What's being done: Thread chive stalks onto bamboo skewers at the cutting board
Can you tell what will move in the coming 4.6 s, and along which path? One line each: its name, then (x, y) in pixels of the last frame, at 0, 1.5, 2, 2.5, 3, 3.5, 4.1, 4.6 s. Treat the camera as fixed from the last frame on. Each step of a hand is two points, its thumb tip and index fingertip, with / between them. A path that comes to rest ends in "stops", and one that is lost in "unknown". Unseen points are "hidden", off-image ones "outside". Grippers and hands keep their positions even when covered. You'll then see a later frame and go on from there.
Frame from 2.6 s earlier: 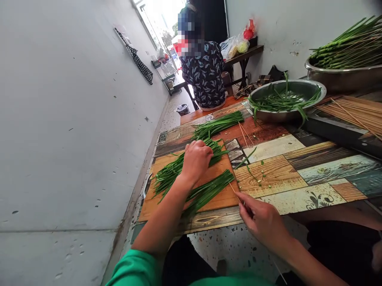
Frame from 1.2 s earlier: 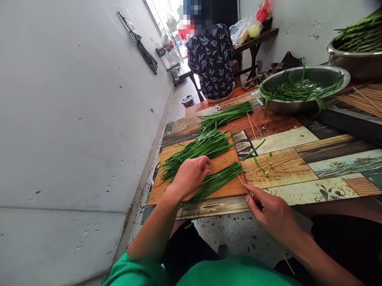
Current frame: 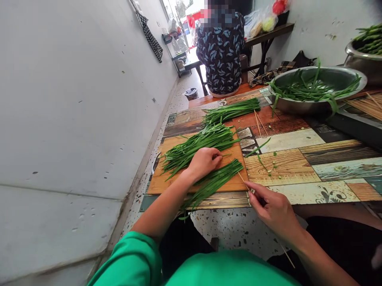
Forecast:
single chive stalk: hidden hidden hidden (230, 142) (229, 146) (229, 151) stops
left hand: (220, 157)/(222, 158) (225, 159)/(228, 158) (225, 162)/(231, 160) (229, 145)/(229, 142) (230, 146)/(231, 146) (228, 151)/(230, 151) (229, 155)/(232, 154) (228, 155)/(232, 154)

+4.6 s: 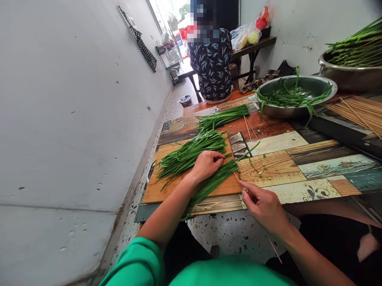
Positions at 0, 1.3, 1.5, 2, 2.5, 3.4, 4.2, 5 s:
single chive stalk: hidden hidden hidden hidden (216, 154) (221, 157) (223, 158) (225, 156)

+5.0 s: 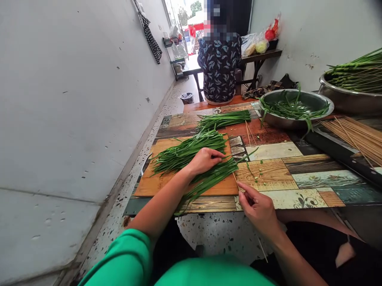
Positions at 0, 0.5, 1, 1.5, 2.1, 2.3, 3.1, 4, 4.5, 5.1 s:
bamboo skewer with threaded chives: (218, 174) (219, 176) (221, 181) (219, 176) stops
single chive stalk: hidden hidden (216, 155) (220, 156) (221, 156) (222, 157) (222, 157) (223, 157) stops
left hand: (221, 160)/(225, 158) (213, 156)/(221, 157) (214, 157)/(214, 157) (218, 156)/(219, 157) (219, 156)/(222, 158) (221, 157)/(224, 158) (222, 160)/(224, 159) (222, 158)/(224, 159) (222, 158)/(224, 160) (224, 161)/(228, 163)
right hand: (240, 193)/(236, 184) (242, 201)/(235, 189) (244, 206)/(238, 194) (241, 195)/(237, 186) stops

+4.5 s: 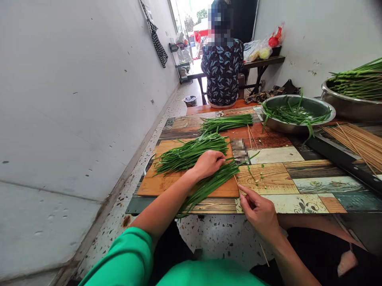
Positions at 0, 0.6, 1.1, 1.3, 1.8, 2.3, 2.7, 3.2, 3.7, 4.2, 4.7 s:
single chive stalk: hidden hidden hidden (219, 154) (224, 161) (225, 162) (225, 163) hidden hidden hidden hidden
left hand: (224, 160)/(226, 162) (226, 163)/(230, 165) (215, 155)/(216, 154) (218, 157)/(218, 157) (222, 162)/(224, 162) (223, 162)/(225, 163) (224, 162)/(227, 162) (218, 159)/(218, 160) (223, 161)/(225, 162) (223, 162)/(227, 162) (227, 161)/(227, 157)

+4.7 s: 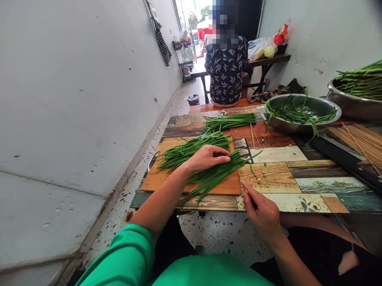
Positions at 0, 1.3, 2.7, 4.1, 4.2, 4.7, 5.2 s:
bamboo skewer with threaded chives: (225, 169) (225, 174) (216, 181) (222, 181) stops
left hand: (230, 158)/(230, 155) (231, 168)/(234, 159) (216, 175)/(220, 170) (220, 158)/(222, 157) (221, 158)/(222, 158) stops
right hand: (246, 193)/(239, 182) (244, 181)/(240, 175) (236, 193)/(232, 182) (242, 195)/(235, 183) stops

